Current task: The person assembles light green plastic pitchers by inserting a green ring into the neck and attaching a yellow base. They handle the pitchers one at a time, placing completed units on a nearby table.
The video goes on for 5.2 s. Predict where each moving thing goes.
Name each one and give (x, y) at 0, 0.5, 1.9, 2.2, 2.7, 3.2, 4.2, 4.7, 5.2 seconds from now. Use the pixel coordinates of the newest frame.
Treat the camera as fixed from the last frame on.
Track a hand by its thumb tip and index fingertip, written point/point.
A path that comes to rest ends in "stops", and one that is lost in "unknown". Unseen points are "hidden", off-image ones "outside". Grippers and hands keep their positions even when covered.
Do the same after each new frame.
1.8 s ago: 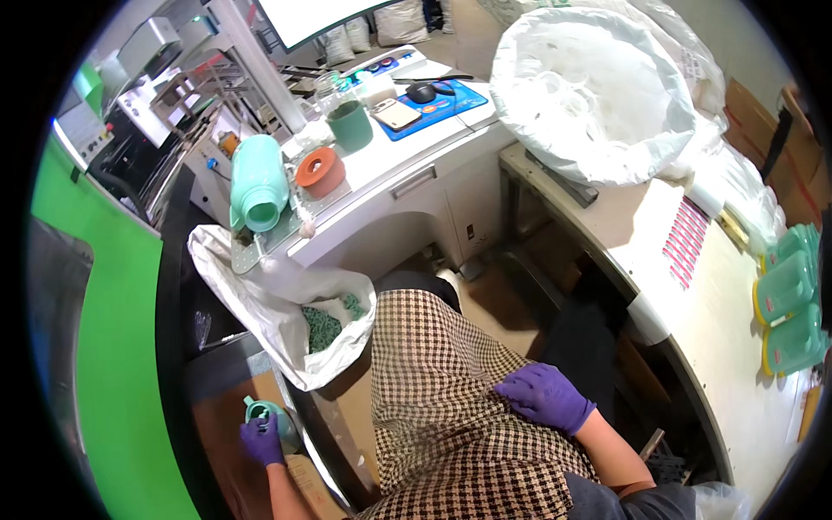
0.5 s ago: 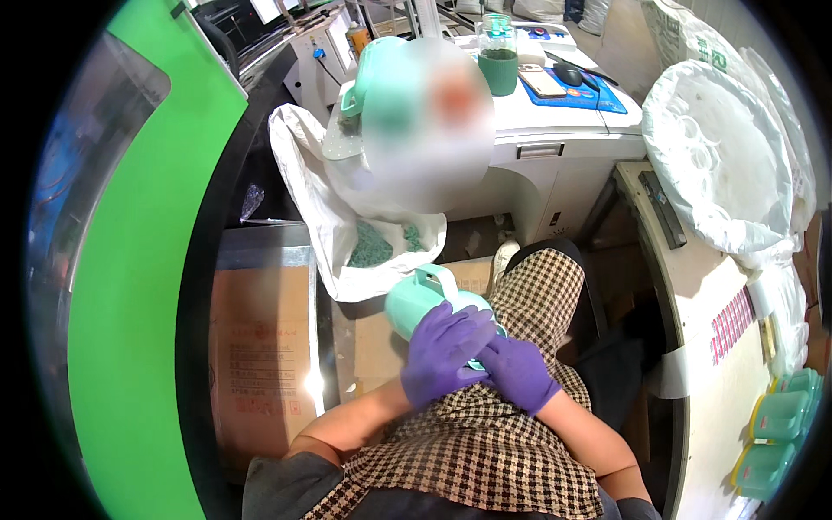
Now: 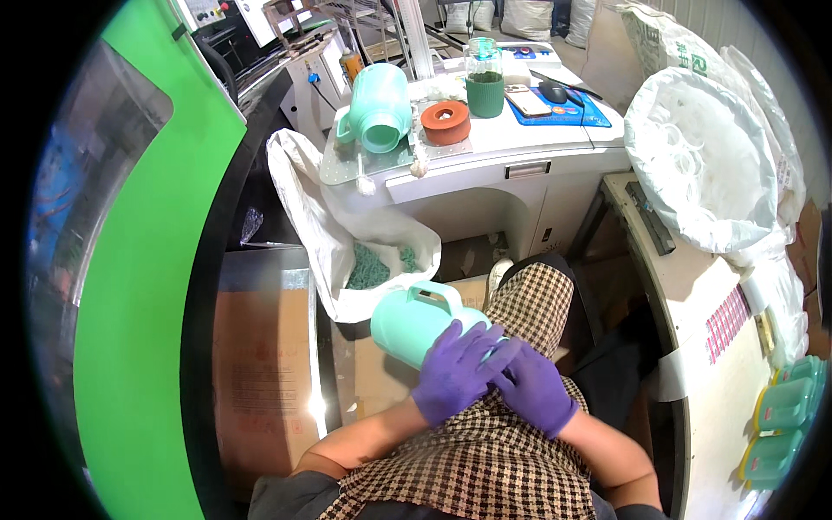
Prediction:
light green pitcher: (422, 328) (428, 323) (434, 338) (440, 343) (459, 325) (434, 319) (433, 326) (513, 325) (520, 341)
left hand: (495, 373)/(512, 338) (502, 368)/(531, 353) (453, 367)/(433, 356) (463, 369)/(439, 360) (481, 361)/(451, 287) (482, 366)/(494, 308) (488, 370)/(494, 306) (477, 420)/(497, 404) (486, 392)/(525, 412)
right hand: (492, 370)/(495, 358) (502, 385)/(506, 365) (694, 178)/(692, 162) (700, 175)/(701, 169) (481, 373)/(471, 358) (482, 364)/(473, 354) (493, 378)/(475, 361) (714, 348)/(724, 338) (711, 346)/(714, 345)

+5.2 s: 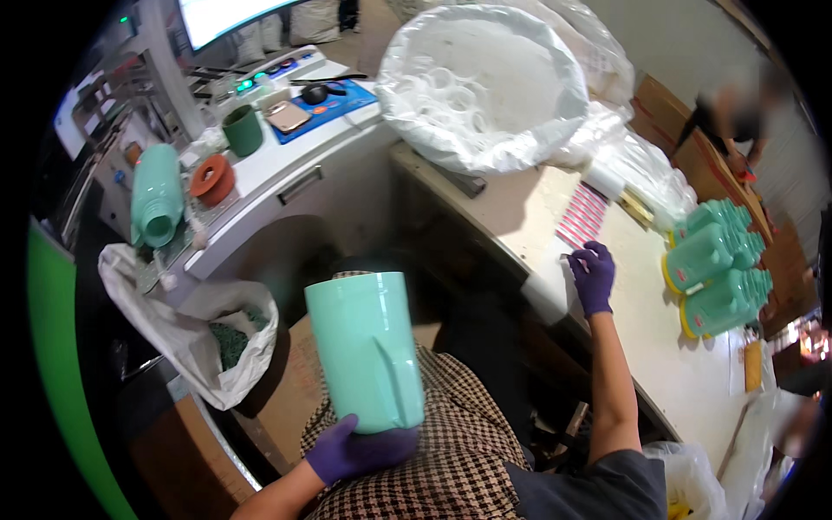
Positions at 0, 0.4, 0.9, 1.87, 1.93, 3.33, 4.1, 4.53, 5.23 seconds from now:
light green pitcher: (367, 354) (376, 351) (246, 370) (164, 192) (163, 191) hidden (171, 186) stops
light green pitcher: (157, 192) (157, 192) (157, 192) (433, 404) (437, 399) hidden (456, 370) (501, 383) (466, 368)
red and white sticker: (566, 256) (389, 315) (384, 349) (377, 405) (386, 401) hidden hidden hidden hidden
left hand: (368, 412)/(407, 415) (379, 417)/(406, 412) (273, 432)/(223, 409) (195, 245)/(164, 225) (194, 234)/(166, 214) unknown
right hand: (575, 256)/(579, 253) (401, 303)/(406, 301) (343, 239)/(342, 206) (536, 381)/(534, 361) (550, 379)/(545, 360) (684, 476)/(693, 470) (607, 495)/(613, 504) (602, 503)/(609, 512) (690, 411)/(701, 389)

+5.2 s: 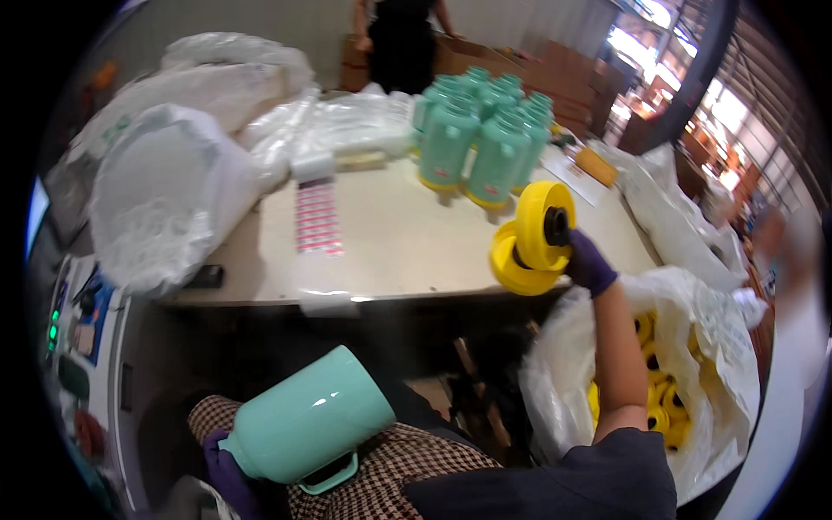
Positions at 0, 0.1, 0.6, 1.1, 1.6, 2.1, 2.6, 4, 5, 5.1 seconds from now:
light green pitcher: (312, 419) (292, 426) (268, 422) (189, 407) (229, 426) (319, 460) (536, 236) hidden (220, 411) (220, 411)
yellow pitcher base: (520, 260) (452, 245) (407, 237) (191, 352) (257, 375) (459, 458) (472, 300) hidden hidden (267, 401)
yellow pitcher base: (546, 226) (480, 217) (457, 233) (428, 252) stops
left hand: (226, 452)/(226, 436) (221, 466)/(218, 450) (216, 474)/(212, 457) (211, 463)/(221, 446) (206, 480)/(213, 462) (221, 448)/(216, 417) (251, 391)/(243, 362) outside outside outside
right hand: (546, 262)/(538, 237) (487, 250)/(477, 231) (439, 243)/(443, 222) (343, 364)/(322, 316) (351, 349)/(324, 324) (377, 392)/(339, 333) (496, 305)/(541, 256) (347, 338)/(345, 310) (303, 422)/(286, 429) (298, 424)/(281, 433)

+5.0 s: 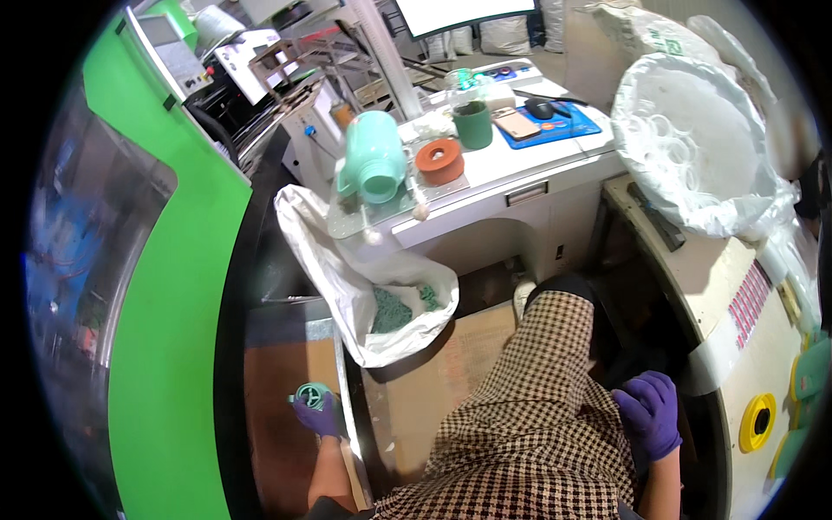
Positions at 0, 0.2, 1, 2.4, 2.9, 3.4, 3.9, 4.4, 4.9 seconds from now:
light green pitcher: (316, 404) (315, 396) (479, 352) (449, 388) (461, 379) (461, 380) (479, 377) (471, 367) (473, 364)
white plastic ring: hidden hidden hidden hidden hidden hidden (716, 152) (559, 358) (501, 378)
green spoked plastic scrap: (311, 395) (305, 383) hidden (482, 359) hidden hidden hidden hidden hidden
left hand: (326, 394)/(304, 395) (320, 379)/(293, 376) (535, 407)/(549, 391) (500, 430)/(486, 414) (488, 404)/(462, 393) (488, 402)/(458, 400) (500, 402)/(474, 400) (497, 392)/(456, 336) (513, 397)/(499, 337)
right hand: (624, 404)/(618, 395) (622, 401)/(617, 393) (519, 421)/(521, 404) (520, 360)/(532, 314) (638, 184)/(642, 168) (680, 163)/(689, 160) (706, 149)/(709, 141) (558, 380)/(563, 371) (515, 398)/(502, 390)

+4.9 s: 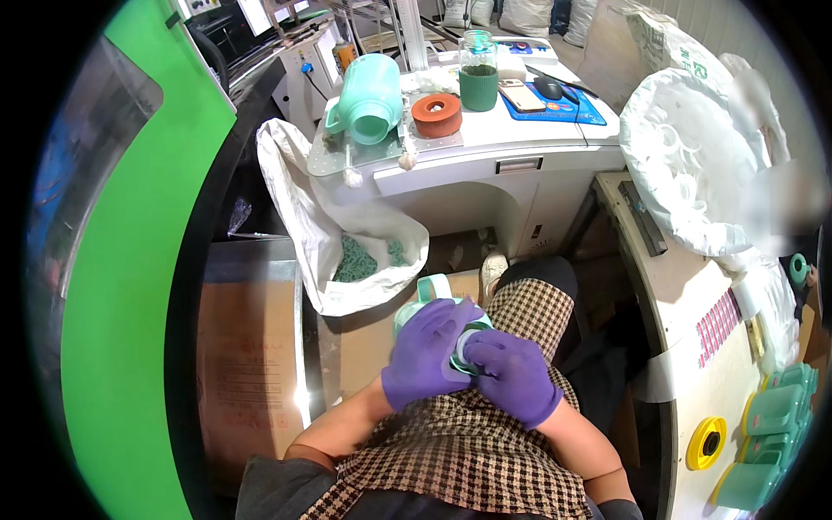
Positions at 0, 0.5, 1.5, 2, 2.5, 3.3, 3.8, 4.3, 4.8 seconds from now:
light green pitcher: (370, 96) (370, 96) (370, 96) (370, 96) (370, 96) (370, 96) (368, 144) (521, 336) (520, 342)
light green pitcher: (439, 325) (432, 324) (514, 333) (516, 333) (532, 336) (381, 310) (249, 239) (364, 110) (369, 101)
red and white sticker: hidden hidden hidden (704, 355) (576, 310) hidden hidden hidden hidden
left hand: (476, 367)/(474, 301) (485, 371)/(489, 307) (464, 401)/(489, 413) (478, 413)/(497, 418) (482, 415)/(510, 431) (331, 351)/(303, 326) (234, 313)/(210, 305) (397, 153)/(366, 135) (386, 149)/(367, 117)
right hand: (480, 368)/(467, 357) (481, 387)/(465, 367) (696, 363)/(702, 362) (704, 360)/(707, 363) (590, 305)/(587, 309) (462, 195)/(442, 164) (408, 204)/(405, 191) (537, 424)/(543, 420) (533, 418)/(543, 414)

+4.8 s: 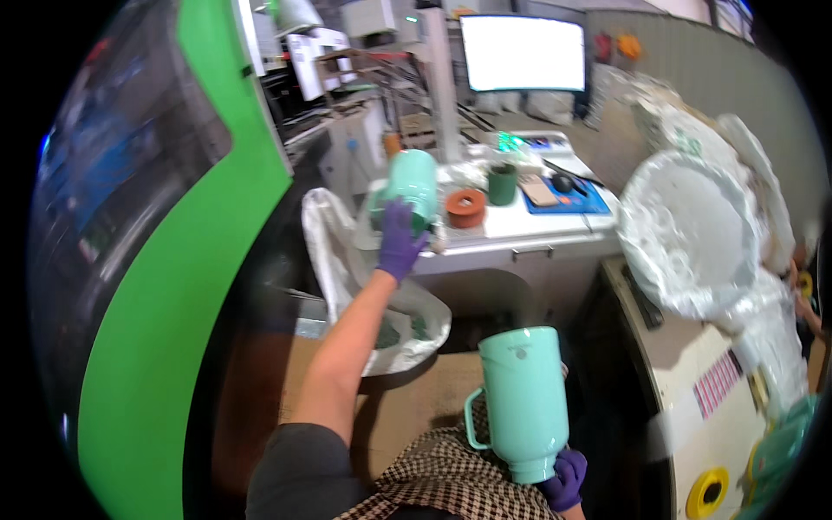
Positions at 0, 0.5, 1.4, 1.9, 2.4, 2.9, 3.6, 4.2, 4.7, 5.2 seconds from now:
light green pitcher: (524, 402) (526, 398) (524, 371) (481, 425) (542, 416) (561, 404) (568, 416) (744, 486) (740, 469) (713, 391)
yellow pitcher base: (707, 493) (707, 493) (707, 493) (707, 493) (722, 463) (646, 403) (627, 446) (696, 489) (699, 471) (699, 393)
left hand: (422, 233)/(409, 203) (432, 225)/(415, 197) (456, 390)/(454, 306) (426, 363)/(440, 347) (462, 365)/(475, 362) (480, 378)/(483, 366) (485, 362)/(496, 356) (503, 393)/(514, 371) (308, 399)/(316, 405) (312, 396)/(300, 387)
right hand: (533, 474)/(543, 469) (557, 461)/(560, 453) (607, 456)/(624, 438) (699, 519)/(705, 515) (725, 488)/(722, 472) (628, 447)/(652, 403) (637, 484)/(666, 431) (716, 486)/(738, 509) (704, 474)/(724, 472) (561, 442)/(568, 423)

